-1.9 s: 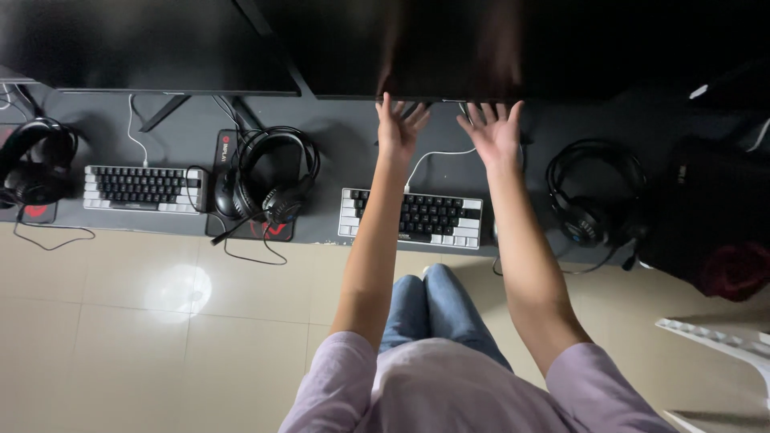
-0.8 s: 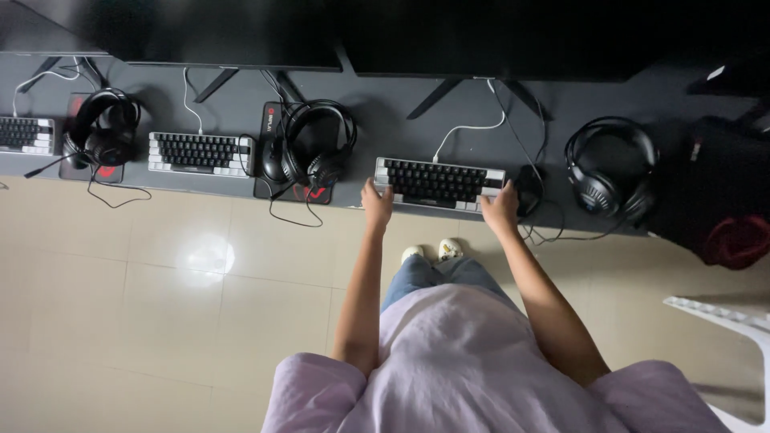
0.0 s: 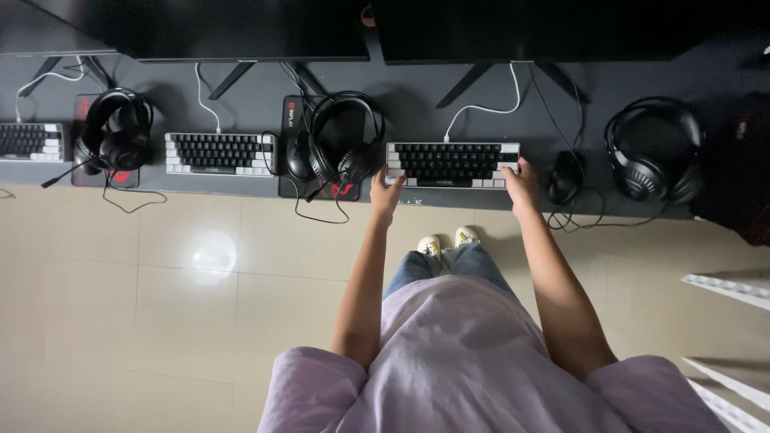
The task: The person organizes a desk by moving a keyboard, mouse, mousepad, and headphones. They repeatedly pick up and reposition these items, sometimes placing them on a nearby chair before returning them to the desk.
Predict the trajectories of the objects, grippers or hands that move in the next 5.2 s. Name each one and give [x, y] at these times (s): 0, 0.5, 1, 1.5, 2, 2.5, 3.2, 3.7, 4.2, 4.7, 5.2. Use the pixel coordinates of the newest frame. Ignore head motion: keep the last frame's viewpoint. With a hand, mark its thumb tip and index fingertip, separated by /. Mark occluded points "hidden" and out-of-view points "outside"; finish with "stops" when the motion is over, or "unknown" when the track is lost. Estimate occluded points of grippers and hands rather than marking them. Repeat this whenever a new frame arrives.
black headphones: [653, 150] [653, 150] [653, 150] [653, 150] [653, 150] [653, 139] [660, 125] [644, 118] [658, 139] [642, 145] [650, 151]
black mousepad with red logo: hidden hidden hidden hidden hidden outside [763, 174] [614, 165] [638, 160] [646, 163] [652, 164]
left hand: [403, 176]/[387, 165] [430, 185]/[415, 164] [561, 195]/[572, 184] outside [723, 204]/[713, 164] [691, 193]/[692, 150] [685, 183]/[673, 148] [674, 181]/[652, 148] [694, 189]/[666, 156] [582, 168]/[552, 147] [586, 177]/[558, 168]
right hand: [502, 167]/[507, 160] [497, 179]/[522, 158] [623, 186]/[634, 170] [758, 217]/outside [761, 203]/outside outside [752, 185]/outside [643, 177]/[660, 163] [692, 166]/[685, 155] [673, 168]/[667, 161] [680, 175]/[673, 165]

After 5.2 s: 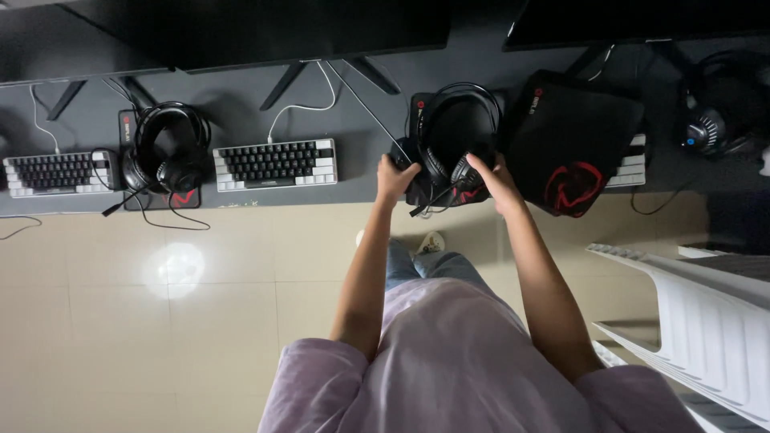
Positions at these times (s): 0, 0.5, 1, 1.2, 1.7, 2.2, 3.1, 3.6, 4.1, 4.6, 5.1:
black headphones: [460, 136] [458, 138] [460, 138] [461, 137] [425, 134] [392, 130] [404, 138] [405, 140] [413, 143] [424, 147] [427, 144]
black wired mouse: [402, 155] [405, 152] [406, 150] [407, 154] [374, 159] [345, 156] [352, 167] [350, 166] [360, 166] [366, 167] [357, 159]
black mousepad with red logo: [456, 149] [454, 149] [455, 152] [455, 152] [412, 149] [373, 144] stops
left hand: [417, 166]/[395, 159] [417, 163]/[401, 155] [418, 163]/[403, 153] [418, 165]/[416, 159] [384, 171]/[383, 168] [354, 171]/[349, 163] [360, 183]/[349, 166] [359, 183]/[347, 165] [370, 185]/[348, 165] [377, 183]/[357, 167] [373, 174]/[343, 146]
right hand: [471, 159]/[480, 148] [472, 158]/[482, 149] [473, 159]/[481, 148] [475, 158]/[479, 149] [441, 154]/[446, 145] [406, 145]/[403, 147] [417, 158]/[420, 169] [416, 161]/[418, 167] [424, 163]/[428, 163] [439, 162]/[442, 163] [448, 159]/[448, 161]

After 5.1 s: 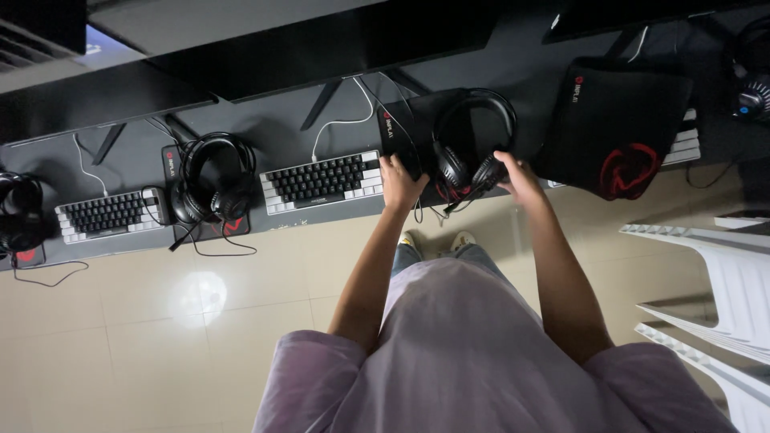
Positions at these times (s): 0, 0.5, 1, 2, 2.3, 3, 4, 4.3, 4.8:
black headphones: [474, 141] [452, 139] [457, 139] [455, 131] stops
stack of black mousepads with red logos: [614, 129] [614, 129] [614, 129] [607, 124] [593, 128] [586, 137] outside outside outside
left hand: [427, 176]/[395, 152] [425, 177]/[391, 151] [441, 175]/[427, 151] [565, 162]/[563, 134] [557, 146]/[542, 113] [563, 123]/[537, 131] outside outside outside
right hand: [500, 153]/[497, 155] [485, 137]/[483, 142] [490, 148]/[495, 144] [621, 177]/[635, 165] [619, 164]/[638, 153] [625, 140]/[628, 142] outside outside outside

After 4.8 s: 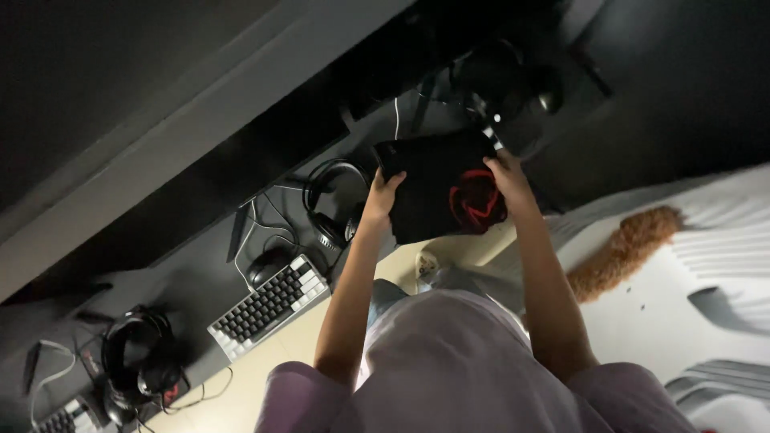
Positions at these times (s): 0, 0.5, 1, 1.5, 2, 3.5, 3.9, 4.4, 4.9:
stack of black mousepads with red logos: [442, 186] [443, 172] [441, 166] stops
black monitor: [223, 180] [223, 180] [223, 180] [223, 180] [223, 180] [198, 137] [185, 153] [190, 156] [198, 186]
left hand: [401, 173]/[396, 160] [410, 190]/[387, 178] [415, 190]/[396, 171] [318, 231]/[314, 213] [242, 299]/[243, 284] [177, 217]/[196, 197] [157, 230]/[178, 207] [151, 232]/[169, 207] [182, 249]/[189, 238]
right hand: [489, 156]/[496, 146] [479, 147]/[486, 132] [442, 179]/[447, 150] [334, 237]/[325, 213] [256, 308]/[242, 289] [277, 161]/[242, 165] [256, 169]/[222, 171] [250, 173]/[211, 174] [266, 195]/[250, 198]

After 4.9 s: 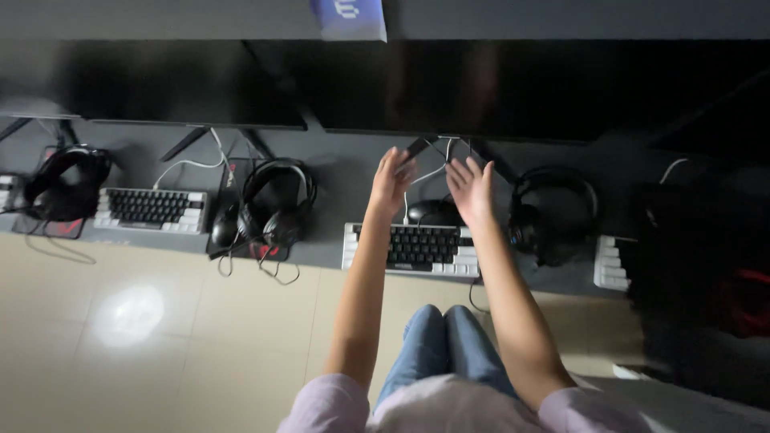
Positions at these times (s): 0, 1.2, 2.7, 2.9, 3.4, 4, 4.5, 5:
black mousepad with red logo: hidden hidden hidden hidden [679, 265] [669, 251] [671, 257] [637, 242]
black and white keyboard: [411, 250] [396, 244] [374, 232] stops
black headphones with blue light: [553, 215] [553, 215] [553, 215] [553, 215] [553, 215] [553, 215] [557, 210] [534, 205]
left hand: [392, 152]/[397, 147] [345, 248]/[328, 244] [518, 313]/[521, 310] [595, 320]/[600, 312] [614, 275]/[600, 262] [616, 269]/[603, 251] [575, 259]/[560, 224] [539, 252]/[520, 232]
right hand: [496, 163]/[468, 155] [444, 268]/[454, 259] [545, 299]/[543, 291] [644, 314]/[649, 305] [718, 303]/[764, 296] [725, 280]/[737, 284] [702, 283]/[727, 273] [666, 256]/[679, 246]

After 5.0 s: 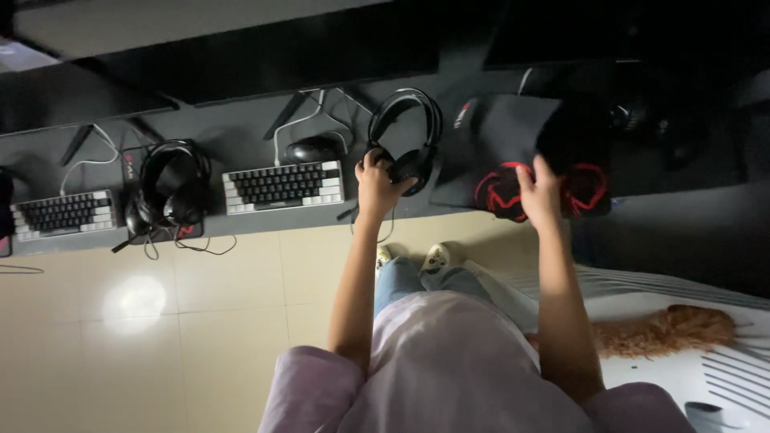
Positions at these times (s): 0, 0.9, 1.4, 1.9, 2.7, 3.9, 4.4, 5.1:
black mousepad with red logo: [497, 156] [387, 175] [378, 172] [367, 174] [366, 170] [366, 169] [363, 171] [358, 171]
black headphones with blue light: [403, 138] [323, 132] [357, 126] [371, 122] [380, 122] [378, 128] [375, 135] [357, 143]
left hand: [414, 183]/[394, 168] [309, 187]/[296, 163] [343, 175]/[328, 158] [359, 168]/[342, 148] [370, 165]/[350, 153] [364, 169]/[349, 149] [362, 178]/[346, 159] [346, 186]/[331, 164]
right hand: [519, 165]/[532, 153] [428, 190]/[434, 178] [417, 180]/[433, 158] [408, 179]/[419, 149] [376, 227]/[376, 222] [372, 225]/[364, 218] [368, 223]/[365, 215] [420, 158]/[428, 152]

